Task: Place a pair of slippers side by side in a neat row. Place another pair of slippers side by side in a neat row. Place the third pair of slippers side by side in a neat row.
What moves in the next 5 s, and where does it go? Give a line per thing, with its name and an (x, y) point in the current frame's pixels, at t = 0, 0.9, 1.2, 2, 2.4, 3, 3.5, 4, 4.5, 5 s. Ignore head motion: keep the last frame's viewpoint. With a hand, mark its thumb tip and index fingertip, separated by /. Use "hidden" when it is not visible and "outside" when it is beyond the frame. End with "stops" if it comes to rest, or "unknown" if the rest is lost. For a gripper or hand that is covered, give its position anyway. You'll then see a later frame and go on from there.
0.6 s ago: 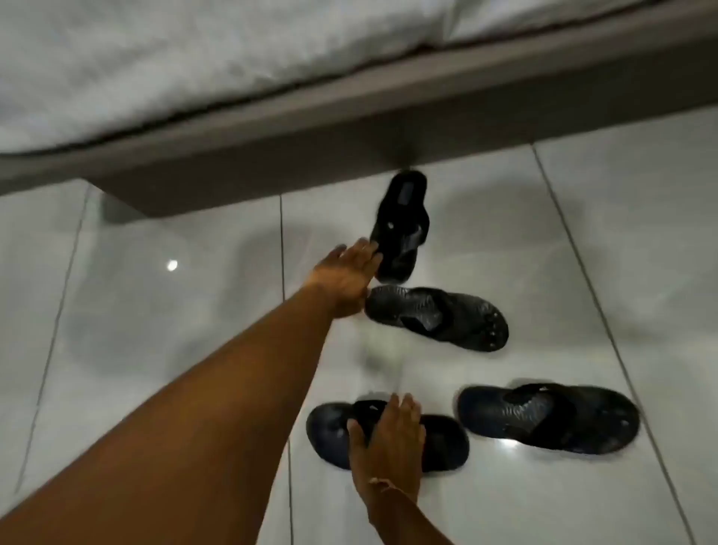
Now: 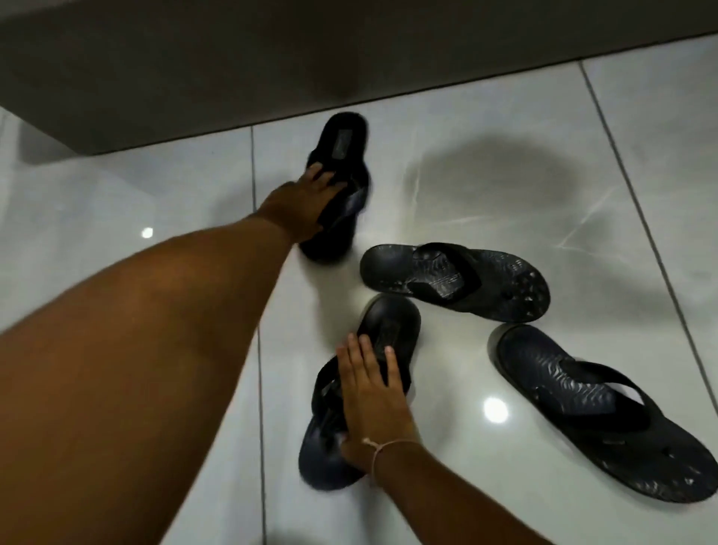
black flip-flop with heel label: (337, 188) (230, 370) (230, 370) (230, 370) (230, 370) (230, 370) (230, 370) (230, 370) (216, 384) (177, 401)
black flip-flop with heel label: (359, 391) (312, 372) (312, 372) (312, 372) (312, 372) (312, 372) (312, 372) (312, 372) (284, 378) (225, 404)
black wavy-textured flip-flop: (454, 281) (436, 279) (478, 253) (636, 346) (715, 350) outside outside hidden hidden hidden
black wavy-textured flip-flop: (604, 411) (604, 411) (597, 401) (592, 362) (682, 359) outside outside outside hidden hidden
left hand: (320, 224)/(341, 181) (492, 461)/(449, 375) (649, 466)/(574, 371) (570, 417)/(546, 308) (649, 409)/(641, 307) outside outside (258, 416)/(232, 329) (192, 458)/(193, 373) (148, 478)/(152, 390)
right hand: (327, 432)/(340, 349) (484, 300)/(443, 265) (527, 285)/(497, 249) (679, 389)/(688, 307) outside outside outside (382, 407)/(365, 323) (295, 448)/(274, 363) (223, 473)/(213, 389)

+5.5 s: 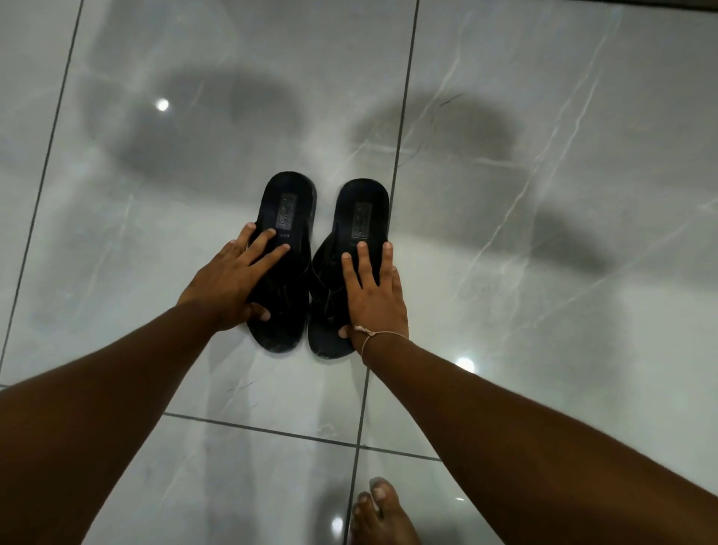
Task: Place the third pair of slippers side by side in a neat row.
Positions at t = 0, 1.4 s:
left hand: (267, 318)/(281, 241) outside
right hand: (340, 324)/(348, 250) outside

